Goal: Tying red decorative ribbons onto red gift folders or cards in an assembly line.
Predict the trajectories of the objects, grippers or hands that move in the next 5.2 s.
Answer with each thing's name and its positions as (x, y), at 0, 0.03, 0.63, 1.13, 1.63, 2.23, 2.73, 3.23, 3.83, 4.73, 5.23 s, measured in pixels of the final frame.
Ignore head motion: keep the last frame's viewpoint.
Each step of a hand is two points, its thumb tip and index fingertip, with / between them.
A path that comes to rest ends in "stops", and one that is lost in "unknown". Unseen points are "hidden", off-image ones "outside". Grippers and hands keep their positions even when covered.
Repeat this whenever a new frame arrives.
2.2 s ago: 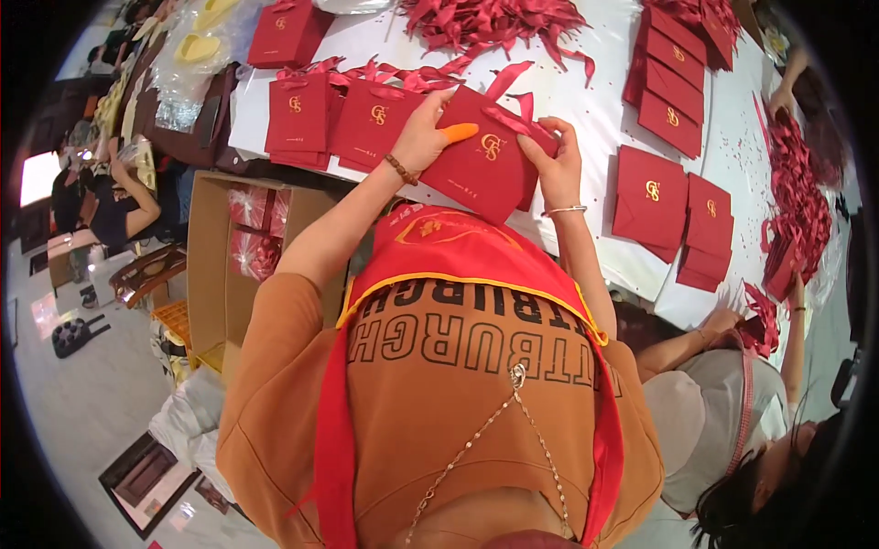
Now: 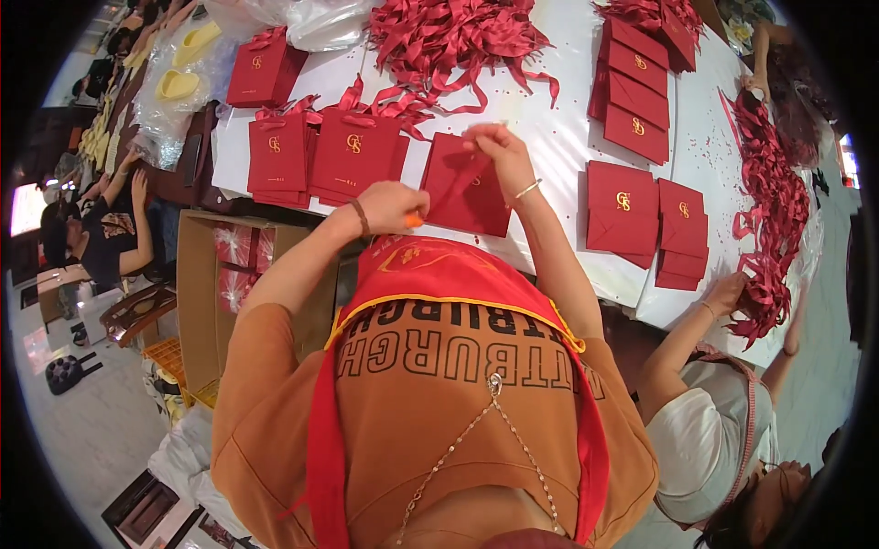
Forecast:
red gift bag with gold logo: (466, 185) (466, 185) (466, 185) (460, 195) (464, 197) (460, 205) (455, 215) (460, 207) (455, 208) (469, 196) (497, 189)
red satin ribbon: (460, 176) (452, 176) (410, 174) (416, 189) (429, 195) (437, 199) (427, 228) (414, 227) (426, 207) (460, 168) (422, 171)
left hand: (424, 215)/(422, 209) (426, 200)/(425, 196) (389, 117)/(405, 119) (422, 144)/(432, 139) (440, 167)/(439, 163) (448, 172)/(445, 170) (447, 182)/(446, 178) (449, 173)/(445, 168) (447, 172)/(441, 170) (450, 189)/(444, 143) (362, 186)/(371, 167)
right hand: (483, 130)/(479, 118) (477, 139)/(470, 128) (446, 168)/(448, 152) (448, 185)/(464, 156) (458, 178)/(467, 161) (458, 185)/(465, 170) (454, 192)/(460, 178) (455, 180)/(461, 167) (460, 191)/(461, 180) (478, 164)/(482, 149) (505, 155)/(510, 141)

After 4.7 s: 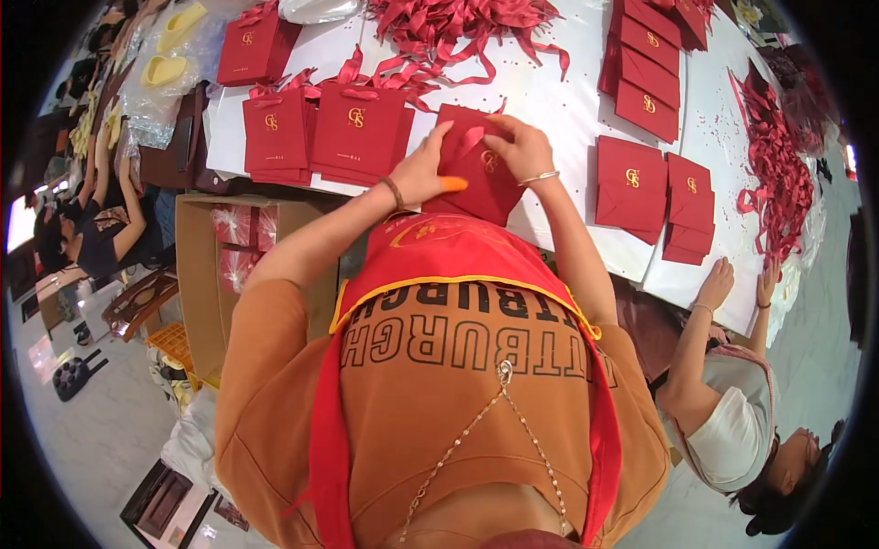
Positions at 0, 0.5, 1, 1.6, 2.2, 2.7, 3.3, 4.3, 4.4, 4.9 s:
red gift bag with gold logo: (479, 170) (506, 162) (472, 168) (468, 172) (471, 177) (473, 185) (472, 185) (462, 181) (461, 181) (457, 176)
red satin ribbon: (468, 140) (429, 144) (415, 112) (452, 151) (456, 158) (471, 133) (473, 129) (456, 164) (450, 177) (470, 116)
left hand: (458, 162)/(452, 115) (368, 162)/(377, 142) (331, 67)/(320, 51) (467, 131)/(476, 127) (476, 136)/(478, 132) (490, 153)/(489, 149) (494, 155)/(492, 148) (486, 121)/(484, 126) (487, 107)/(483, 116) (465, 55)/(469, 62)
right hand: (487, 136)/(491, 121) (514, 128)/(518, 112) (470, 143)/(470, 124) (476, 160)/(482, 136) (498, 167)/(506, 149) (504, 163)/(505, 149) (503, 162)/(504, 148) (492, 168)/(500, 158) (491, 170)/(498, 158) (493, 179)/(496, 162)

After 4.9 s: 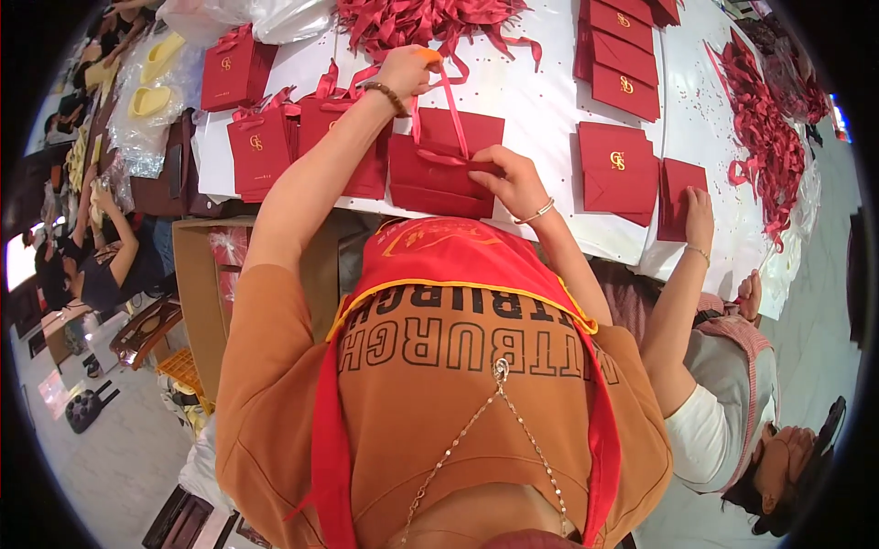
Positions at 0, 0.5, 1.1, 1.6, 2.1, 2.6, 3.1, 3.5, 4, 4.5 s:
red gift bag with gold logo: (441, 177) (482, 172) (485, 169) (484, 171) (474, 170) (481, 178) (481, 176) (477, 178) (467, 188) (467, 185)
red satin ribbon: (449, 117) (525, 91) (510, 92) (516, 98) (502, 98) (502, 102) (504, 101) (499, 105) (493, 118) hidden
red satin ribbon: hidden hidden (475, 75) (468, 125) (423, 140) (441, 151) (466, 143) (464, 145) (434, 163) (443, 163)
left hand: (438, 58)/(443, 64) (473, 135)/(477, 126) (469, 112)/(468, 108) (453, 133)/(443, 124) (468, 87)/(463, 87) (449, 141)/(456, 141) (459, 139)/(461, 133) (465, 140)/(463, 134) (459, 148)/(461, 149) (476, 101)/(465, 104)
right hand: (476, 177)/(478, 160) (521, 143)/(518, 126) (525, 140)/(543, 131) (495, 151)/(493, 144) (481, 153)/(487, 127) (473, 148)/(476, 129) (473, 148)/(472, 130) (470, 151)/(472, 137) (470, 167)/(476, 156) (469, 162)/(473, 154)

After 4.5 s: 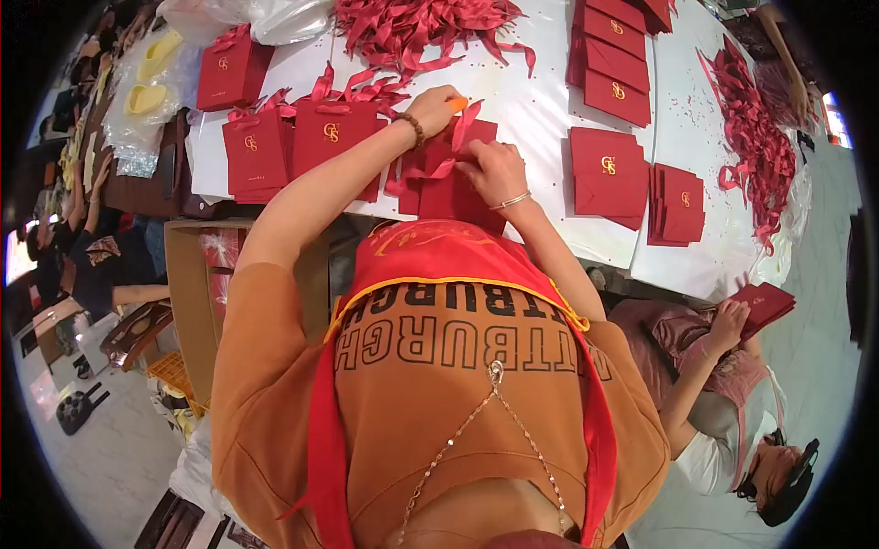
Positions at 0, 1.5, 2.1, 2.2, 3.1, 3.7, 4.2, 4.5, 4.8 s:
red satin ribbon: (435, 167) (455, 123) (451, 124) (451, 125) (431, 142) (464, 163) (465, 154) (454, 151) (464, 172)
left hand: (469, 107)/(458, 109) (439, 143)/(440, 141) (475, 156)/(475, 148) (475, 159)/(474, 154) (476, 159)/(481, 148) (473, 152)/(464, 147) (477, 130)/(476, 135) (448, 155)/(448, 145) (445, 196)/(450, 186)
right hand: (461, 166)/(466, 158) (475, 165)/(476, 146) (488, 162)/(490, 152) (487, 160)/(489, 151) (490, 165)/(488, 159) (488, 171)/(484, 159) (482, 173)/(482, 164) (490, 171)/(493, 158) (485, 171)/(489, 158)

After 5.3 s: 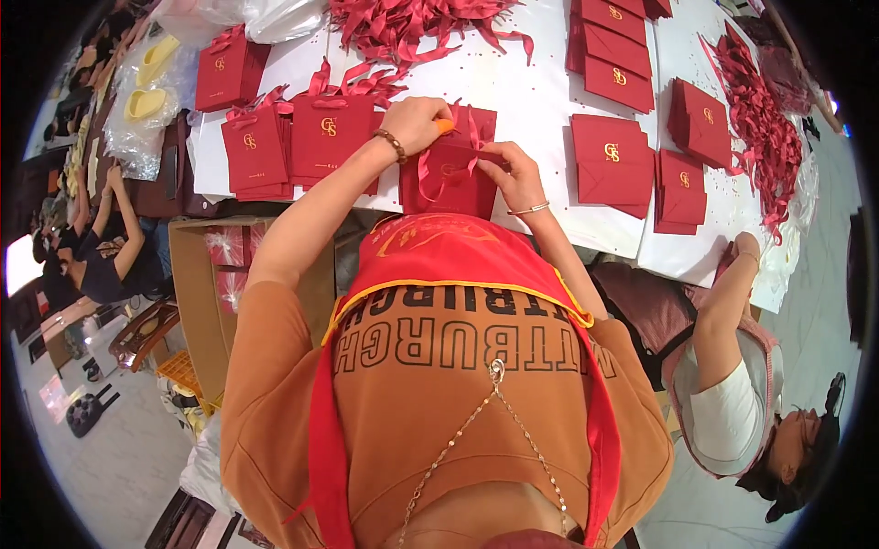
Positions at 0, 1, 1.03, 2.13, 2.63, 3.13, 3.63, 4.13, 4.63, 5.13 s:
red gift bag with gold logo: (449, 180) (435, 177) (434, 176) (336, 131) (328, 123) stops
red satin ribbon: (442, 178) (447, 155) (439, 162) (326, 87) stops
red satin ribbon: hidden hidden hidden hidden hidden (422, 142) (411, 142) (399, 123) stops
left hand: (452, 123)/(444, 116) (468, 96)/(452, 104) (466, 87)/(450, 95) (317, 113)/(311, 100) (429, 67)/(433, 58) (419, 169)/(435, 135) (415, 133)/(423, 127) (418, 145)/(425, 138) (418, 154)/(421, 143) (435, 146)/(433, 138)
right hand: (481, 164)/(483, 150) (461, 163)/(474, 131) (459, 165)/(472, 132) (466, 136)/(465, 129) (442, 162)/(449, 124) (452, 161)/(458, 127) (452, 155)/(458, 130) (444, 146)/(447, 132) stops

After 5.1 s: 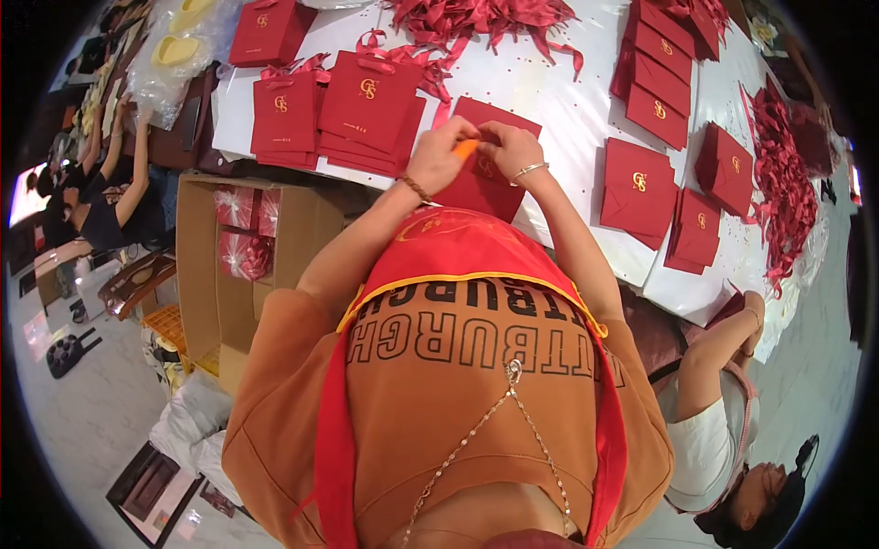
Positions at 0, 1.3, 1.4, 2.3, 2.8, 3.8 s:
red satin ribbon: (442, 113) (441, 110) (439, 111) (444, 108) (444, 105) (446, 142)
left hand: (472, 143)/(471, 134) (464, 133)/(467, 129) (466, 139)/(470, 134) (463, 135)/(466, 129) (476, 139)/(473, 128) (492, 106)/(482, 112)
right hand: (480, 146)/(481, 129) (479, 146)/(480, 131) (479, 146)/(481, 129) (475, 146)/(476, 130) (478, 148)/(479, 134) (463, 156)/(466, 147)

